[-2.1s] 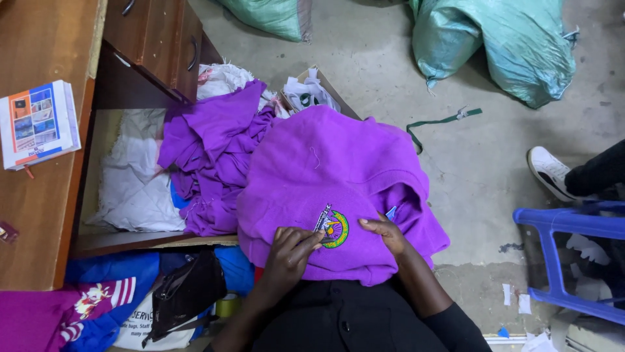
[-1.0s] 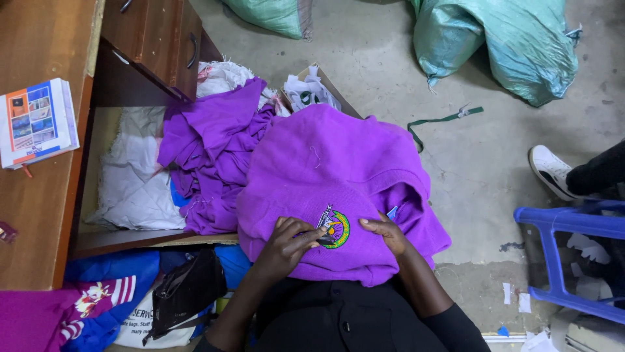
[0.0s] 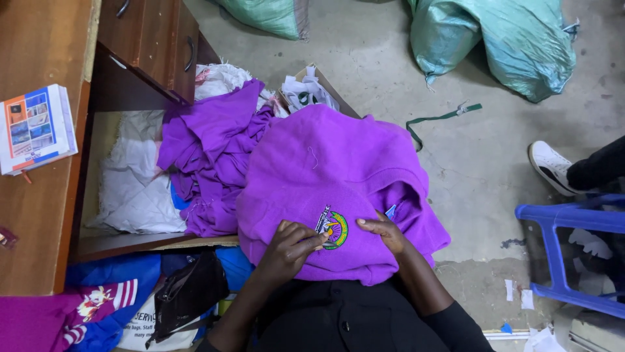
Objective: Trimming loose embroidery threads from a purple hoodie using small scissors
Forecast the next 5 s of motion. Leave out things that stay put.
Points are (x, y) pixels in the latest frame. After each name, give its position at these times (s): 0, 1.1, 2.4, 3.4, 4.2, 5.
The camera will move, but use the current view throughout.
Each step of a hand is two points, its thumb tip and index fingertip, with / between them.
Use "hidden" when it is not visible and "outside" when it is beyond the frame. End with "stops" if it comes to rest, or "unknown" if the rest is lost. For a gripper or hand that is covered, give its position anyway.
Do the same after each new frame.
purple hoodie with embroidered crest: (337, 191) (330, 186) (316, 191) (296, 204) (329, 199) (309, 176)
purple hoodie with embroidered crest: (217, 131) (217, 131) (217, 131) (217, 131) (217, 131) (197, 118)
small black thread snips: (320, 238) (309, 215) (192, 220) hidden hidden hidden
left hand: (321, 248)/(326, 240) (314, 225)/(332, 228) (205, 205)/(216, 198) (247, 271)/(245, 250) (342, 232)/(350, 227) (208, 144)/(209, 134)
right hand: (359, 217)/(356, 208) (351, 230)/(345, 217) (347, 124)/(349, 122) (364, 189)/(365, 174) (444, 185)/(423, 175) (323, 194)/(319, 178)

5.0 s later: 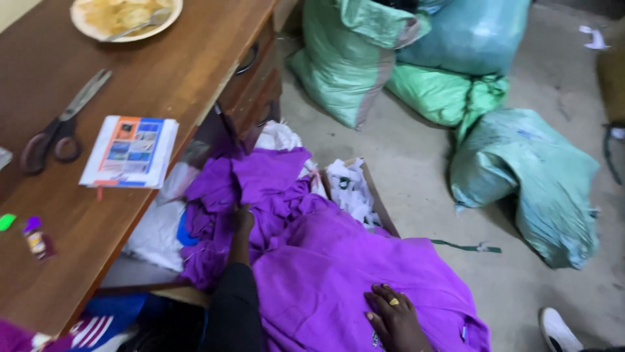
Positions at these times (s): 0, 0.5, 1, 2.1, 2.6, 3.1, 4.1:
purple hoodie with embroidered crest: (356, 288) (353, 312) hidden hidden hidden hidden hidden
purple hoodie with embroidered crest: (259, 186) (249, 209) outside outside outside outside outside
small black thread snips: hidden hidden hidden (274, 263) outside outside outside
left hand: (251, 207)/(255, 197) (265, 199)/(272, 201) outside (296, 265)/(288, 267) outside outside/(335, 351) outside
right hand: (367, 314)/(366, 293) (367, 314)/(362, 304) (455, 338)/(440, 311) (402, 349)/(425, 311) (502, 310)/(490, 309) outside/(379, 336) outside

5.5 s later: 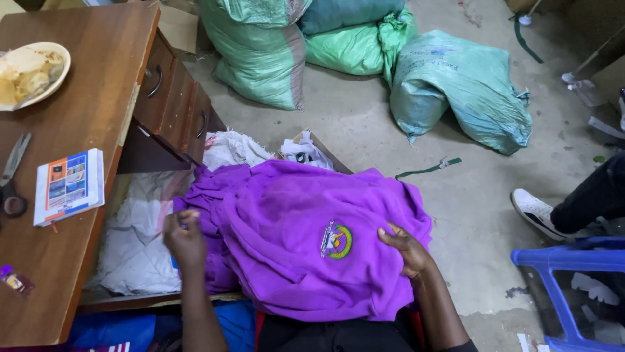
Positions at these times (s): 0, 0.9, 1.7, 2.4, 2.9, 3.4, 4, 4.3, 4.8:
purple hoodie with embroidered crest: (322, 240) (326, 241) (328, 237) (334, 230) stops
small black thread snips: (183, 224) (312, 246) (328, 256) (346, 258) (345, 258) (338, 259) stops
left hand: (196, 214)/(192, 219) (324, 252)/(326, 232) (337, 267)/(342, 239) (348, 264)/(348, 244) (346, 264)/(350, 245) (342, 266)/(340, 248) stops
right hand: (377, 232)/(367, 222) (365, 259)/(353, 252) (362, 238)/(368, 233) (359, 241)/(352, 230) (358, 241)/(350, 237) (359, 242)/(369, 236) (357, 246)/(349, 230) stops

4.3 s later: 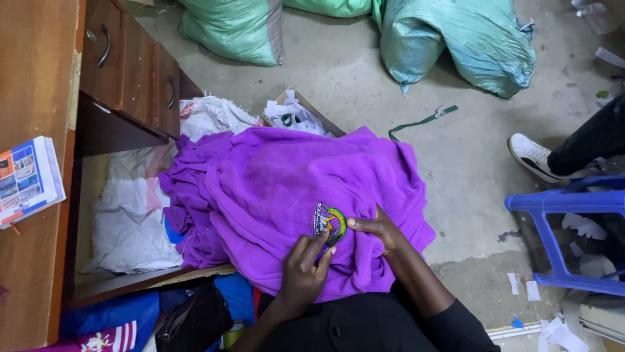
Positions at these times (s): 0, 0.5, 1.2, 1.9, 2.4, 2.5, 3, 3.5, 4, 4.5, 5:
left hand: (331, 248)/(327, 231) (332, 249)/(328, 232) (334, 247)/(333, 228) (327, 245)/(327, 229) (325, 242)/(322, 227) (325, 239)/(322, 224) (315, 244)/(323, 227) (327, 248)/(331, 230) (327, 242)/(329, 232) stops
right hand: (345, 223)/(336, 204) (345, 223)/(334, 206) (348, 220)/(335, 204) (350, 219)/(339, 214) (348, 234)/(331, 213) (345, 237)/(328, 216) (349, 228)/(332, 213) (343, 229)/(335, 208) (344, 234)/(334, 210) stops

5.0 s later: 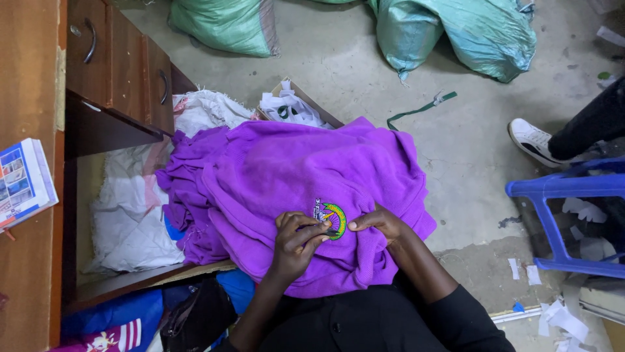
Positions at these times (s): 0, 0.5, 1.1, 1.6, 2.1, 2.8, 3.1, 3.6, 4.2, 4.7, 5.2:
small black thread snips: (329, 232) (329, 231) (329, 232) (328, 233) (330, 231) (317, 217) (322, 211) (314, 222) (309, 231) stops
left hand: (327, 236)/(329, 224) (328, 235)/(331, 225) (328, 236)/(330, 225) (327, 236)/(329, 226) (328, 235)/(330, 224) (317, 224)/(316, 208) (324, 217)/(322, 202) (313, 228)/(310, 209) (305, 237)/(304, 222) (304, 240)/(306, 225) (306, 238)/(309, 229)
right hand: (343, 229)/(330, 204) (344, 228)/(331, 202) (344, 228)/(331, 202) (343, 230)/(331, 203) (344, 228)/(332, 203) (336, 230)/(327, 208) (327, 220)/(321, 209) (354, 226)/(339, 219) (360, 214)/(333, 221) (359, 221)/(337, 215) (359, 217)/(337, 212)

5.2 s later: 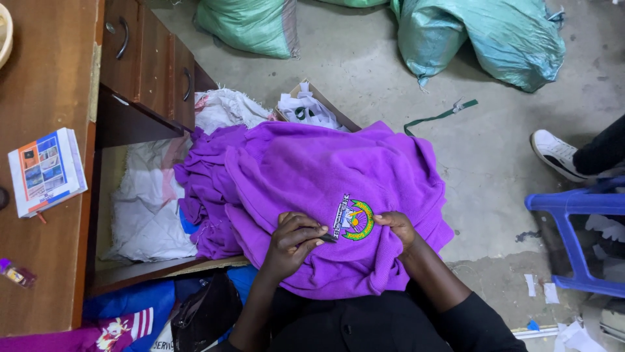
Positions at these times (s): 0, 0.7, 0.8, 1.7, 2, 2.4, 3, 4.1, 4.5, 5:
right hand: (375, 223)/(353, 216) (374, 224)/(352, 216) (374, 224)/(352, 215) (371, 227)/(350, 214) (372, 227)/(351, 214) (372, 227)/(350, 214) stops

